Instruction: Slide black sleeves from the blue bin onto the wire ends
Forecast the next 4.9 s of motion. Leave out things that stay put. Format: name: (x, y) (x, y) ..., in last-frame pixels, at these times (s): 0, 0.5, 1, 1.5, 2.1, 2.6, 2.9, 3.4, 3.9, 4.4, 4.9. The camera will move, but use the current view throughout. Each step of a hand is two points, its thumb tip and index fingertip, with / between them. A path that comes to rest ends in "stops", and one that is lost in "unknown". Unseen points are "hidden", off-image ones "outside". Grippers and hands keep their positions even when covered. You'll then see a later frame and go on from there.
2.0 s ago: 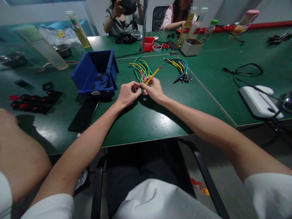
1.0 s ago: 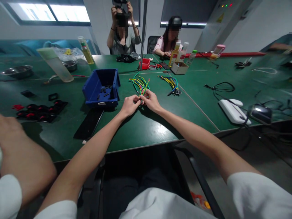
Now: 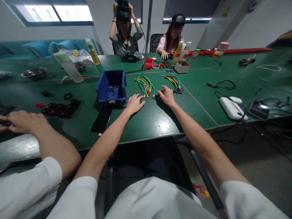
green-yellow wire with black sleeve: (161, 89) (163, 83) (169, 80) (173, 83) (172, 83) stops
green-yellow wire with ring terminals: (152, 85) (152, 85) (152, 85) (152, 85) (152, 85) (152, 85) (152, 85) (155, 83) (155, 81) (157, 80) (160, 79)
green wire with yellow tip: hidden hidden (144, 84) (144, 84) (147, 87) stops
left hand: (145, 102)/(143, 97) (145, 101)/(146, 98) (147, 98)/(147, 97) (147, 95)/(146, 94) (144, 96)/(143, 93) (143, 97)/(140, 99) (141, 95)/(140, 97) (145, 95)/(143, 96) (148, 98)/(146, 98) stops
right hand: (158, 92)/(160, 87) (162, 90)/(163, 85) (169, 87)/(169, 82) (174, 86)/(175, 82) (174, 87)/(174, 85) (174, 87)/(172, 86) (160, 90)/(159, 92) (154, 88)/(153, 94) (150, 89)/(149, 91) stops

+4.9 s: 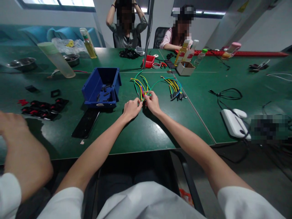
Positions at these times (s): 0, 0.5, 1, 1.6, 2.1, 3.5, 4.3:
left hand: (142, 103)/(140, 104) (142, 103)/(140, 103) (112, 83)/(111, 78) (111, 93)/(110, 92) unknown

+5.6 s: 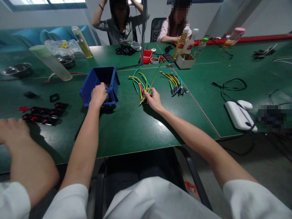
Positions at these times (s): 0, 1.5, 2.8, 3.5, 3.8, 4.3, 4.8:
green-yellow wire with ring terminals: (155, 77) (158, 73) (161, 88) (161, 88) (160, 82) (161, 82) (158, 81)
black sleeve: (106, 86) (103, 82) (130, 101) stops
left hand: (106, 92)/(106, 88) (101, 86)/(106, 78) (132, 101)/(134, 99) stops
right hand: (145, 92)/(146, 92) (149, 90)/(149, 95) (146, 91)/(149, 94) (140, 101)/(144, 94) (140, 100)/(142, 97) (141, 98)/(145, 96) (141, 96)/(144, 94)

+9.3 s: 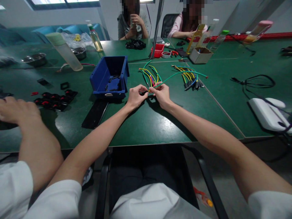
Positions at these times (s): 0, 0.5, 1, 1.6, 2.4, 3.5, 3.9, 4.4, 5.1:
green-yellow wire with ring terminals: (176, 74) (178, 74) (178, 74) (179, 76) (179, 78) (174, 82) stops
black sleeve: (143, 93) (145, 91) (146, 91) (147, 90) stops
left hand: (148, 93)/(147, 92) (146, 94)/(148, 91) (142, 95)/(147, 90) (143, 92)/(145, 89) (147, 94)/(148, 89) (149, 92)/(148, 88) (148, 92)/(147, 89) (147, 93)/(148, 89) (142, 96)/(148, 88)

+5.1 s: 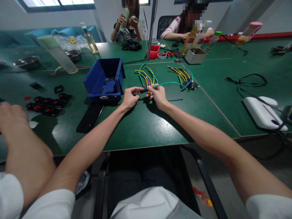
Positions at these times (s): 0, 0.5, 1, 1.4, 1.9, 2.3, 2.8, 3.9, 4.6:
green-yellow wire with ring terminals: (168, 83) (168, 82) (168, 83) (168, 82) (168, 81) (170, 76) (165, 73) (160, 73) (158, 73)
left hand: (138, 97)/(144, 90) (138, 97)/(144, 90) (140, 96)/(146, 90) (143, 96)/(145, 90) (144, 96)/(146, 90) (145, 95)/(147, 93) (147, 96)/(147, 94) (147, 95)/(147, 97) (147, 94)/(146, 97)

